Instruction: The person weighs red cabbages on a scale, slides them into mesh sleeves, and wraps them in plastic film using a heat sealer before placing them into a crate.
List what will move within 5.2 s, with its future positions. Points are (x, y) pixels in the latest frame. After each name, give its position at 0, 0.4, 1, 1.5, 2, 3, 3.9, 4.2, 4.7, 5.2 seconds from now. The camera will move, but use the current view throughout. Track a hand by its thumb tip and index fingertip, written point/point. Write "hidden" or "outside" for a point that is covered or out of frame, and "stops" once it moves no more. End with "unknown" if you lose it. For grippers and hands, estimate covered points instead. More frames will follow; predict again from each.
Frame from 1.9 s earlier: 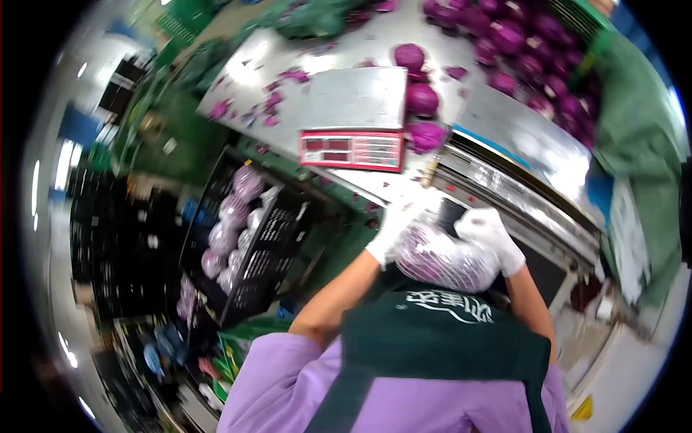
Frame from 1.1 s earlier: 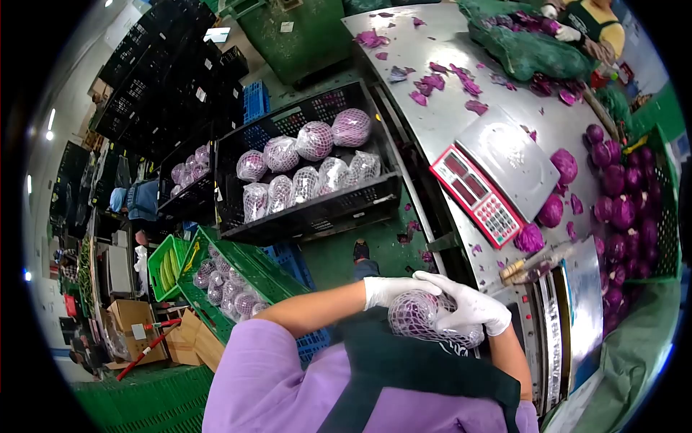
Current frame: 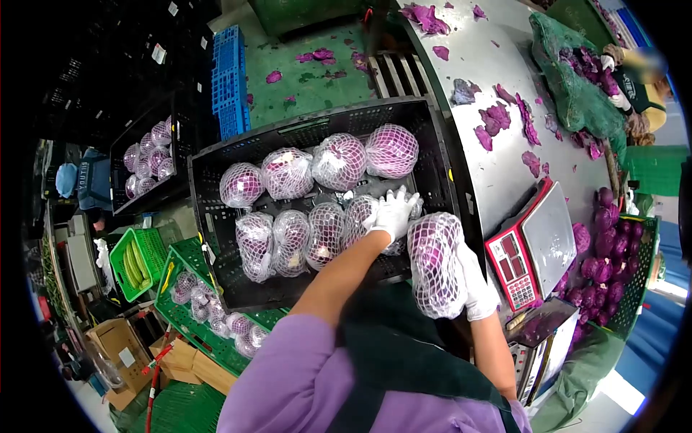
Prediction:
mesh-sleeved, film-wrapped red cabbage pack: (437, 264) (434, 250) (435, 250) (434, 250) (432, 248) (430, 246) (429, 248) (427, 251) (427, 250) (423, 225)
left hand: (411, 221)/(416, 192) (379, 180)/(373, 157) (317, 213)/(307, 183) (352, 176)/(342, 142) (357, 174)/(352, 139) (410, 202)/(396, 174) (363, 239)/(352, 194) (333, 247)/(314, 207) (333, 246)/(315, 205) (369, 244)/(353, 206)
right hand: (457, 244)/(442, 235) (455, 225)/(435, 223) (458, 224)/(436, 222) (459, 224)/(436, 222) (452, 230)/(439, 221) (446, 232)/(440, 219) (451, 226)/(435, 222) (454, 227)/(433, 225) (450, 226)/(433, 223) (432, 212)/(448, 188)

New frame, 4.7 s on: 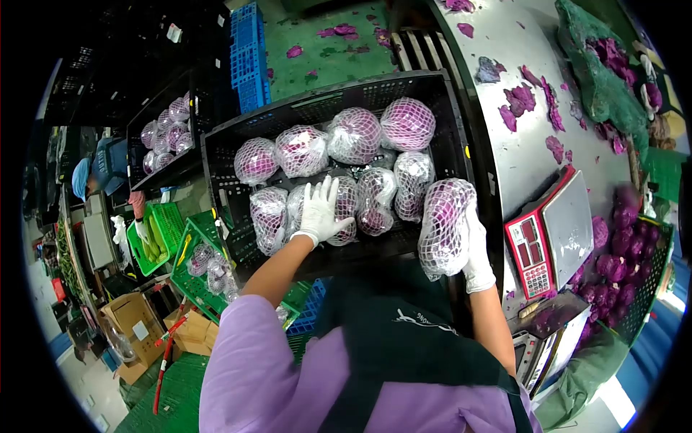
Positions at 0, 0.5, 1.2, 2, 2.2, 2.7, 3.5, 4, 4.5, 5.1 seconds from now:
mesh-sleeved, film-wrapped red cabbage pack: (447, 227) (442, 200) (442, 196) (424, 222) (419, 216) (425, 215) (426, 213) (455, 215) (438, 210) (443, 176)
left hand: (352, 219)/(334, 177) (388, 219)/(373, 179) (389, 188)/(431, 198) (415, 229)/(416, 171) (374, 185)/(380, 165) (237, 151)/(256, 153) (235, 161)/(249, 154) (269, 157)/(255, 143) (269, 164)/(254, 167) (304, 216)/(281, 198)
right hand: (471, 204)/(453, 200) (453, 188)/(470, 164) (462, 200)/(470, 190) (467, 247)/(454, 215) (463, 237)/(447, 215) (465, 227)/(447, 216) (466, 226)/(447, 215) (466, 227)/(446, 211) (473, 227)/(455, 215) (459, 218)/(487, 167)

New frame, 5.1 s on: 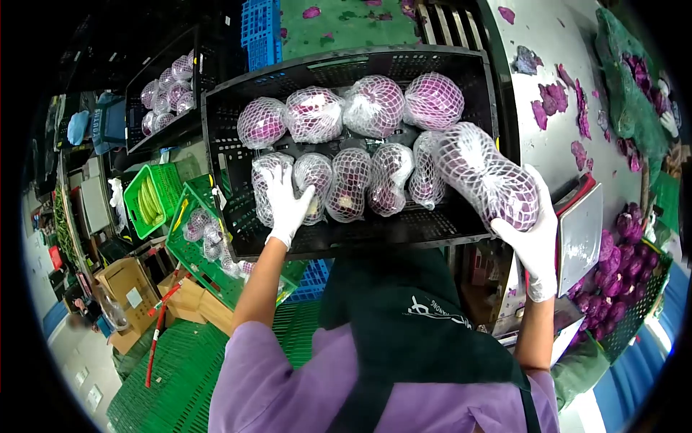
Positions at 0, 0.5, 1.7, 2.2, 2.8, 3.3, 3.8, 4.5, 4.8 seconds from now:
mesh-sleeved, film-wrapped red cabbage pack: (487, 176) (416, 200) (416, 206) (305, 172) (254, 151) stops
black plastic crate: (350, 152) (350, 152) (350, 152) (350, 152) (350, 152) (351, 141) (350, 125) (351, 92) (351, 96)
left hand: (311, 189)/(288, 167) (331, 188)/(307, 163) (403, 224)/(392, 183) (287, 178)/(272, 152) (244, 157)/(220, 147) (218, 183)/(215, 180) (213, 153)/(213, 157) (214, 105)/(211, 106) (221, 100)/(213, 99)
right hand: (491, 221)/(525, 169) (445, 227)/(432, 181) (428, 231)/(439, 176) (336, 201)/(345, 135) (330, 175)/(337, 126) (485, 169)/(494, 152) (484, 163)/(492, 150) (477, 152)/(488, 145) (486, 130)/(491, 130)

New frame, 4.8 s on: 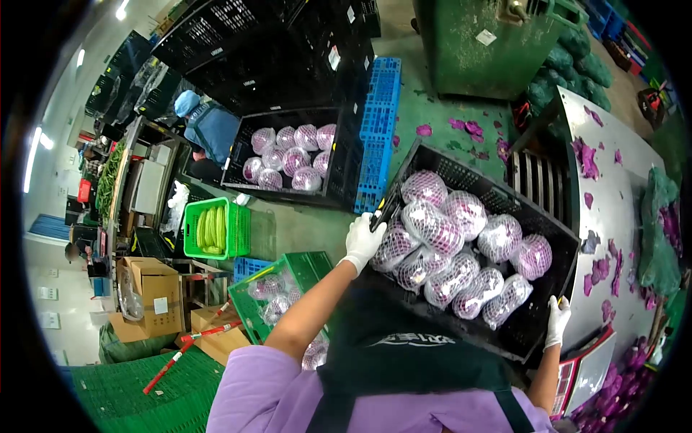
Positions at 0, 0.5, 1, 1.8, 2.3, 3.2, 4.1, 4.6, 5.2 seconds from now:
black plastic crate: (468, 249) (462, 242) (354, 164) (269, 140) stops
black collapsible crate: hidden hidden hidden (431, 214) (431, 214) (431, 214) (439, 249) (451, 234) (466, 253)
left hand: (385, 223)/(372, 215) (399, 196)/(390, 200) (269, 131)/(264, 142) (205, 124)/(210, 134) (202, 150)/(200, 156) (284, 224)/(283, 230) (416, 255)/(413, 236) (428, 244)/(426, 229) (424, 293)/(424, 288)
right hand: (553, 298)/(555, 297) (562, 282)/(558, 294) (487, 181)/(491, 194) (320, 112)/(320, 117) (320, 115)/(321, 117) (479, 261)/(480, 264) (481, 223)/(487, 214) (498, 195)/(504, 180) (468, 268)/(472, 268)

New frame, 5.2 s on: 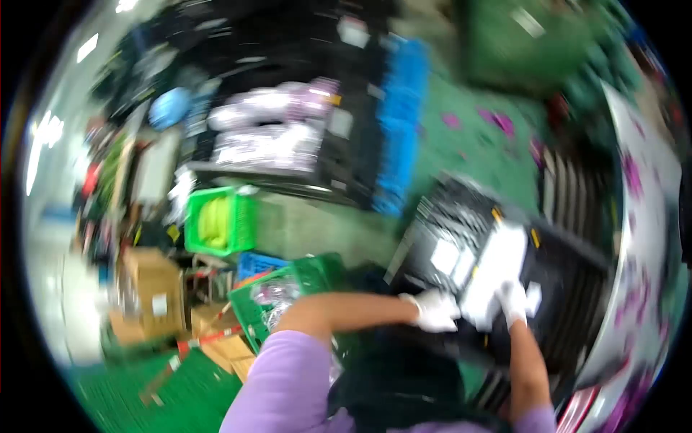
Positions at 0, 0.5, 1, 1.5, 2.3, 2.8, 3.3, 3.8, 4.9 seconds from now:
black collapsible crate: (500, 276) (480, 287) (484, 300) (481, 300) (491, 298) (489, 295) (485, 292) (489, 294) (496, 284)
white paper sheets: (495, 271) (495, 271) (495, 271) (474, 283) (477, 281) (518, 323) (487, 419) (444, 423) (481, 389)
left hand: (451, 327)/(450, 318) (465, 314)/(471, 305) (392, 298)/(389, 296) (377, 308)/(375, 282) (384, 329)/(377, 306) (390, 322)/(384, 299) (395, 321)/(386, 296) stops
right hand: (498, 290)/(502, 290) (501, 302)/(516, 300) (567, 348)/(576, 348) (476, 299)/(485, 299) (477, 313)/(496, 307) (532, 351)/(533, 338) (491, 430)/(507, 410) (429, 422)/(434, 393) (465, 387)/(456, 369)

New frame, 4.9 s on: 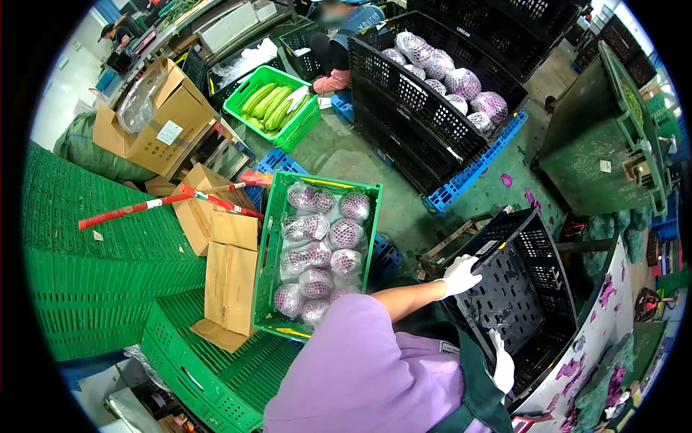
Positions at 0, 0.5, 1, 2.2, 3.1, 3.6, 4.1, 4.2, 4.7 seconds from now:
black collapsible crate: (511, 298) (511, 297) (522, 315) stops
white paper sheets: (502, 360) (506, 373) outside outside outside hidden hidden hidden hidden
left hand: (480, 277)/(476, 259) (480, 277)/(476, 259) (497, 322)/(515, 311) outside outside outside outside outside outside
right hand: (498, 352)/(500, 333) (501, 362)/(501, 347) outside outside outside outside outside outside outside

